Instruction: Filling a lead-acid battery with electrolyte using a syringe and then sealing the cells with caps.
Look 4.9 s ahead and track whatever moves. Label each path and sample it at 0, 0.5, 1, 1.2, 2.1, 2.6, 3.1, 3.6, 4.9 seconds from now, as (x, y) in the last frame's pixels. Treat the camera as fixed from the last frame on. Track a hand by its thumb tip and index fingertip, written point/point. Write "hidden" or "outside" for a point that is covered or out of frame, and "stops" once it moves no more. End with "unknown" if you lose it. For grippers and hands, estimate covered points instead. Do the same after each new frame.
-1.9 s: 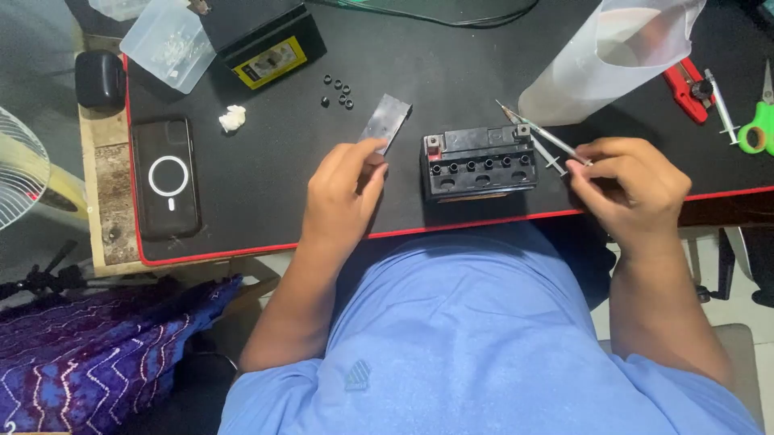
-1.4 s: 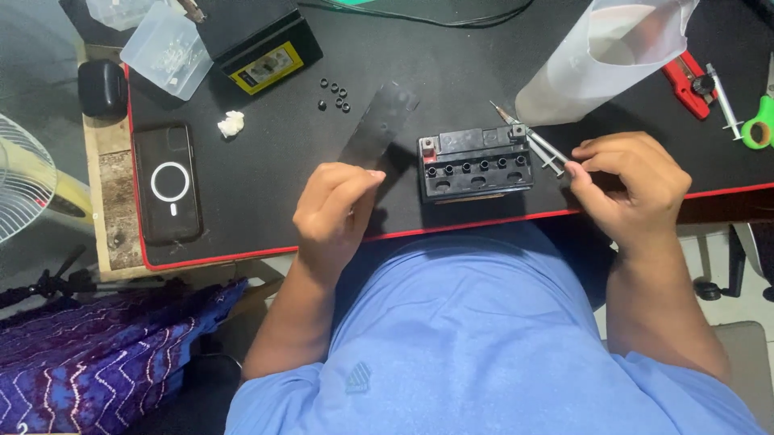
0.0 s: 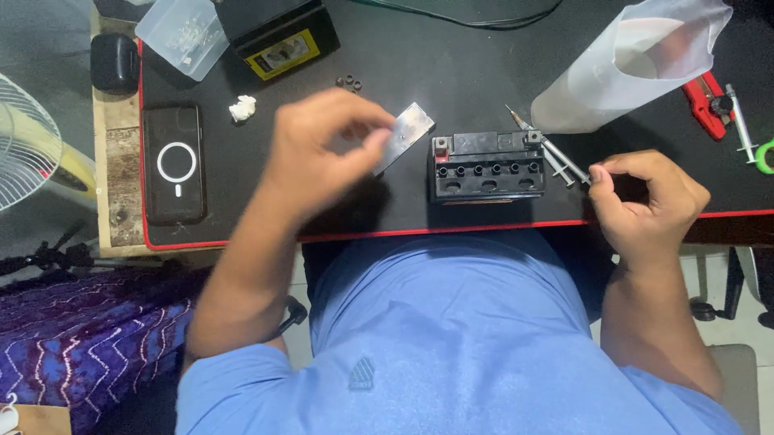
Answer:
left hand: (384, 133)/(392, 130) (441, 172)/(445, 169) (454, 181)/(448, 173) (448, 187)/(446, 171) (444, 162)/(445, 163) (450, 174)/(449, 176) (447, 200)/(444, 178) (331, 96)/(327, 76) (438, 170)/(451, 158)

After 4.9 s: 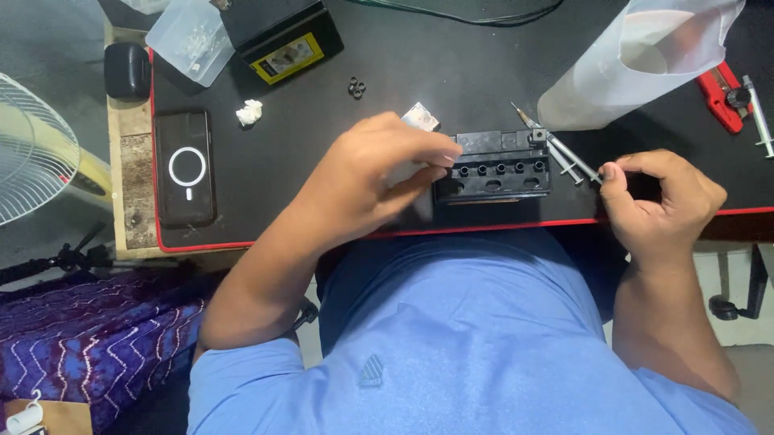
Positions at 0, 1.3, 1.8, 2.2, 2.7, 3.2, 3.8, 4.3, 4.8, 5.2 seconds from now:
small black cell cap: (352, 89) (352, 89) (352, 89) (352, 89) hidden hidden (482, 171) hidden hidden hidden
left hand: (441, 169)/(454, 156) (465, 188)/(466, 167) (469, 217)/(467, 168) (458, 247)/(458, 153) (348, 87)/(352, 68) (344, 85)/(352, 78) (458, 164)/(466, 182) (474, 156)/(485, 171) (480, 160)/(487, 172) (475, 162)/(480, 176)

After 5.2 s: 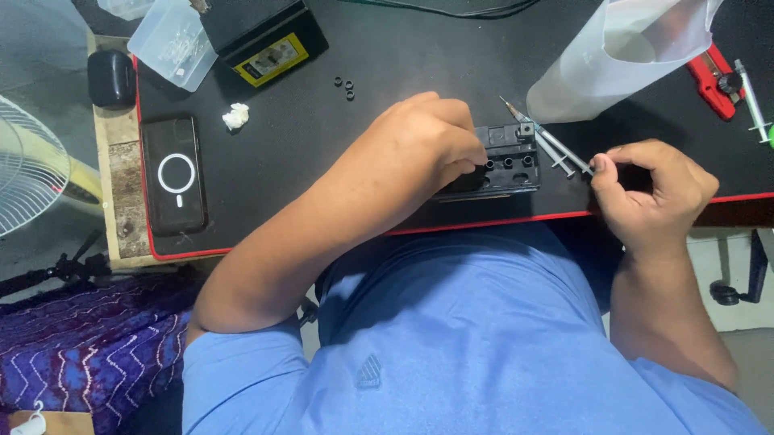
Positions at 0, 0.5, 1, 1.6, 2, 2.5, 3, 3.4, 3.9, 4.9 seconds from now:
small black cell cap: (337, 81) (337, 81) (337, 81) hidden hidden hidden hidden hidden (493, 163) (494, 163)
left hand: (464, 159)/(470, 173) (450, 163)/(458, 179) (444, 197)/(470, 165) (317, 85)/(344, 68) (348, 105)/(355, 97) (486, 197)/(488, 203) (480, 197)/(493, 196) (472, 198)/(453, 161) (463, 210)/(429, 106) (462, 207)/(432, 108)
right hand: (602, 152)/(609, 159) (601, 152)/(609, 159) (602, 151)/(609, 160) (604, 152)/(612, 159) (603, 149)/(611, 159) (517, 216)/(524, 202) (498, 197)/(499, 194) (512, 152)/(519, 168) (508, 151)/(510, 164) (524, 143)/(506, 161)

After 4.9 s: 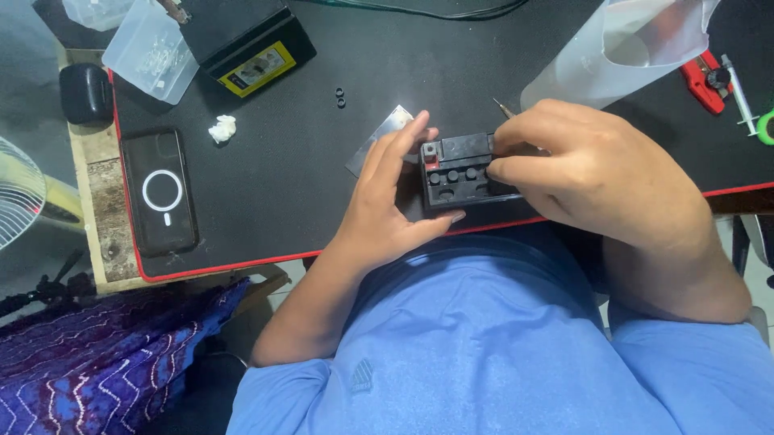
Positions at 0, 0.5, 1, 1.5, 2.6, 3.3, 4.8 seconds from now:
small black cell cap: (341, 103) (341, 103) (341, 103) hidden hidden (510, 171) (509, 169)
left hand: (458, 215)/(424, 117) (440, 229)/(393, 111) (336, 113)/(321, 102) (334, 116)/(336, 105) (486, 255)/(490, 233) (441, 201)/(428, 143) (330, 108)/(338, 111)
right hand: (519, 150)/(501, 168) (599, 147)/(563, 170) (575, 178)/(565, 175) (572, 174)/(571, 166) (498, 250)/(505, 250) (508, 166)/(513, 167) (552, 208)/(573, 183)

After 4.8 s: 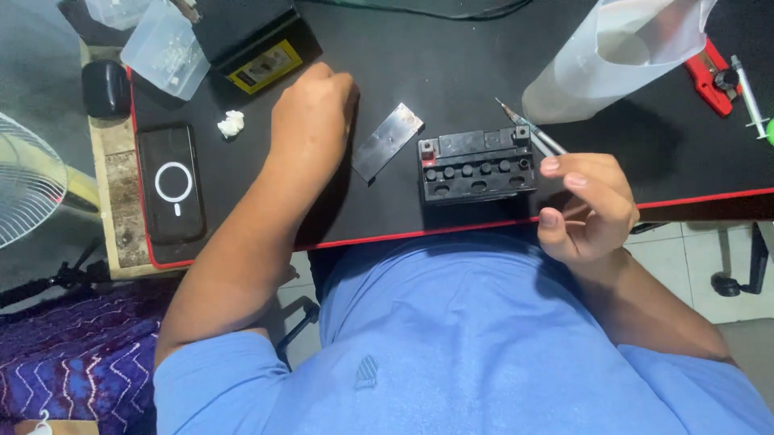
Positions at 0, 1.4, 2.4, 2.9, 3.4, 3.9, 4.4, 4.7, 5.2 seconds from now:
battery cover strip with gold label: (387, 143) (387, 143) (387, 143) (387, 143) (387, 143) (392, 134) (372, 147) (386, 148) (492, 198)
left hand: (335, 105)/(343, 108) (512, 240)/(504, 225) (456, 196)/(442, 160) (455, 204)/(433, 149) (456, 208)/(432, 154) (393, 177)/(381, 135) (339, 168)/(350, 146) (334, 168)/(339, 143) (439, 205)/(462, 189)
right hand: (549, 207)/(570, 183) (528, 218)/(539, 205) (531, 159)/(536, 162) (534, 169)/(530, 168) (528, 196)/(528, 170) (532, 186)/(530, 175) (565, 185)/(560, 186) (559, 211)/(552, 200) (519, 200)/(526, 184)

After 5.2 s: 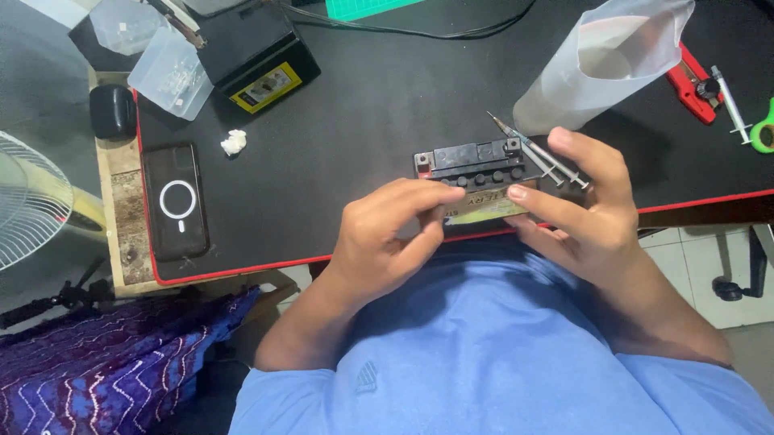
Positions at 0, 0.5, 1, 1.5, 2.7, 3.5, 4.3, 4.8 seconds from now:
black lead-acid battery: (472, 172) (472, 172) (472, 172) (472, 172) (472, 172) (475, 176) (442, 167) (439, 169)
battery cover strip with gold label: (484, 203) (478, 187) (476, 183) (476, 181) (471, 181) (477, 181) (432, 172) (430, 176)
left hand: (435, 212)/(457, 197) (439, 195)/(448, 185) (443, 188)/(447, 178) (445, 202)/(441, 180) (442, 210)/(440, 195) (461, 218)/(447, 165) (415, 188)/(395, 162) (467, 225)/(402, 137)
right hand: (513, 206)/(518, 191) (520, 190)/(510, 184) (534, 180)/(519, 173) (536, 177)/(515, 173) (488, 203)/(499, 184) (487, 218)/(527, 179) (486, 238)/(498, 198) (477, 231)/(495, 197)

